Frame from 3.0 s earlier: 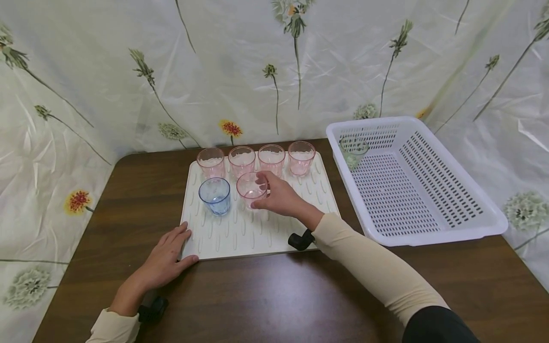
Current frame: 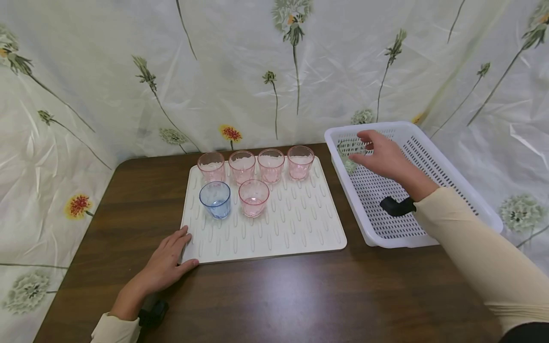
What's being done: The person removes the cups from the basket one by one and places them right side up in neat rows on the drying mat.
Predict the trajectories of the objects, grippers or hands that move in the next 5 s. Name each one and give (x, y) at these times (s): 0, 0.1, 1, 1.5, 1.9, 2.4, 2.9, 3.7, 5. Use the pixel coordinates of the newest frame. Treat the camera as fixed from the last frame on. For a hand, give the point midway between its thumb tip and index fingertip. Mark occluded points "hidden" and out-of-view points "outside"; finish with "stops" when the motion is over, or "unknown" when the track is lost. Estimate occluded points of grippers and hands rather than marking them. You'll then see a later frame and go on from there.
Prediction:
green transparent cup: (349, 155) (349, 155) (349, 155) (350, 155) (351, 155) (351, 155) (351, 155) (357, 134) (293, 167)
right hand: (361, 146) (365, 145) (363, 150) (356, 154) (357, 154) (356, 154) (357, 154) (364, 133) (303, 168)

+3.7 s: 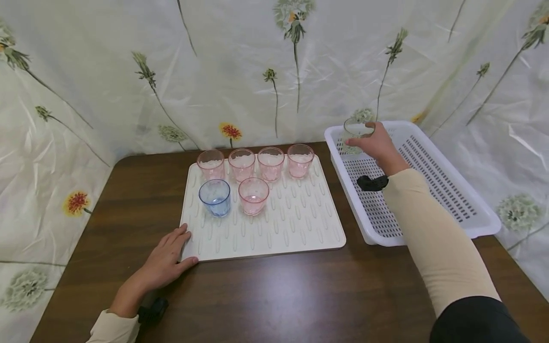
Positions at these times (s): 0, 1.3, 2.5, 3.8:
green transparent cup: (358, 133) (293, 166) (286, 190) (290, 189)
right hand: (364, 132) (304, 166) (295, 188) (308, 179)

